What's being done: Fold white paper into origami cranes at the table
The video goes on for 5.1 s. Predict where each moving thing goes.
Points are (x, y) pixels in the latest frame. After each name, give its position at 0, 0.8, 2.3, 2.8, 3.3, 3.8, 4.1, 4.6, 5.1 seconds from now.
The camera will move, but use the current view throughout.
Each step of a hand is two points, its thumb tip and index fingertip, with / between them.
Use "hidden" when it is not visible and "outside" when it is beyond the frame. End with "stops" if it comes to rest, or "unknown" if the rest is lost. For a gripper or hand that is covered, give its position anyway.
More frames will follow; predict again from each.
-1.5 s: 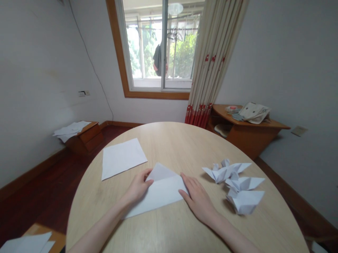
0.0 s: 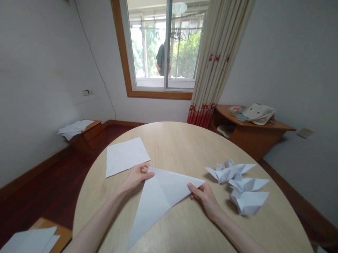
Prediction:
white paper sheet with diagonal creases: (163, 195) (169, 200) (163, 199) stops
left hand: (157, 174)/(150, 173) (161, 179)/(155, 184) (155, 177)/(154, 181) (156, 178)/(155, 181) (155, 179)/(155, 178) stops
right hand: (187, 183)/(188, 187) (187, 183)/(192, 191) (191, 183)/(194, 168) (175, 205)/(166, 193) (175, 205)/(167, 192) (175, 205)/(166, 191) (176, 205)/(167, 191) (181, 206)/(174, 190) (181, 209)/(179, 185)

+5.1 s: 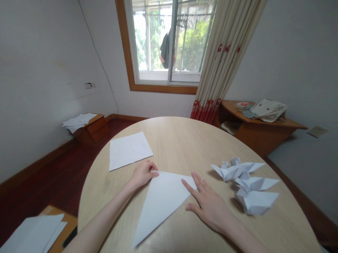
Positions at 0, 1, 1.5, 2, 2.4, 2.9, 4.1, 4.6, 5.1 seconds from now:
right hand: (184, 204)/(183, 181) (166, 244)/(164, 198) (172, 230)/(168, 193) (174, 238)/(164, 200) outside/(157, 210) outside/(149, 237) outside/(144, 252) outside/(143, 252) (171, 229)/(166, 197)

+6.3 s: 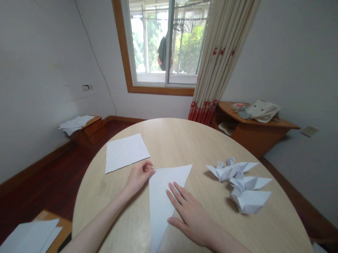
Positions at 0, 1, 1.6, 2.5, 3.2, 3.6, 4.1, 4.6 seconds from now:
white paper sheet with diagonal creases: (166, 194) (159, 193) (171, 196) (170, 191) (171, 185) (172, 178) (175, 179) (175, 183)
left hand: (154, 170)/(153, 168) (159, 172)/(163, 182) (169, 200)/(176, 194) (168, 202)/(174, 182) (168, 194)/(170, 187) (156, 184)/(165, 186) (166, 184)/(160, 177) (164, 185)/(159, 172)
right hand: (169, 219)/(165, 193) (191, 188)/(184, 171) (202, 199)/(178, 187) (197, 207)/(178, 192) (190, 197)/(180, 192) (190, 186)/(185, 188) (192, 181)/(194, 186) (189, 182)/(188, 175)

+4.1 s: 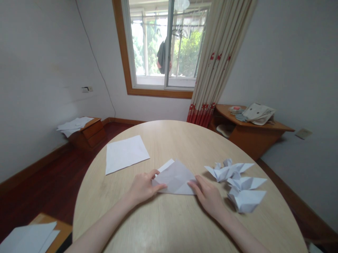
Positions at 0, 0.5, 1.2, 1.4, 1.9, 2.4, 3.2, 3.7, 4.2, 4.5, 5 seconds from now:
white paper sheet with diagonal creases: (175, 180) (174, 184) (174, 185) (174, 185) (174, 186) (174, 187) (172, 191) (169, 193) (164, 196) (164, 199) (168, 212)
left hand: (165, 185)/(160, 178) (164, 186)/(159, 174) (168, 190)/(172, 178) (168, 191)/(171, 178) (167, 191)/(174, 183) (171, 194)/(174, 183) (169, 193)/(168, 190) (160, 179)/(158, 167) (165, 175)/(163, 179) (165, 177)/(165, 180) (171, 188)/(169, 186)
right hand: (191, 181)/(193, 187) (188, 183)/(187, 176) (187, 185)/(181, 177) (184, 189)/(178, 179) (183, 190)/(178, 179) (184, 189)/(180, 180) (187, 183)/(193, 186) (187, 184)/(191, 188) (186, 185)/(190, 190) (187, 184)/(187, 182) (182, 189)/(182, 197)

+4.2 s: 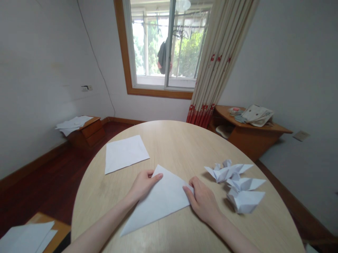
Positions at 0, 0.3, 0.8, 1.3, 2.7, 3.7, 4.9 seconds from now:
white paper sheet with diagonal creases: (163, 196) (164, 199) (167, 212) (168, 212) (172, 214) (174, 214) (171, 201)
left hand: (165, 175)/(163, 179) (165, 177)/(165, 180) (171, 188)/(168, 186) (171, 182)/(166, 185) (169, 185)/(166, 188) (165, 186)/(164, 188) (159, 176)/(159, 178)
right hand: (186, 185)/(190, 190) (186, 184)/(187, 182) (182, 189)/(182, 198) (182, 190)/(182, 197) (183, 188)/(184, 195) (183, 185)/(181, 189) (172, 205)/(164, 191)

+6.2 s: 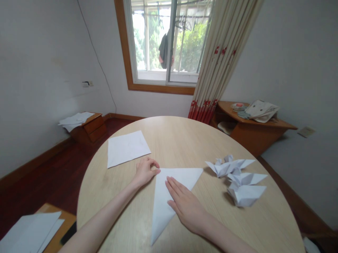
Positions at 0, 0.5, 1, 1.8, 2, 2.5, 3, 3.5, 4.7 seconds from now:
right hand: (170, 200)/(163, 182) (169, 211)/(163, 186) (171, 227)/(155, 197) (160, 241)/(151, 201) (156, 246)/(150, 201) (158, 223)/(156, 193) (174, 196)/(164, 184) (172, 200)/(172, 175) (175, 205)/(177, 171)

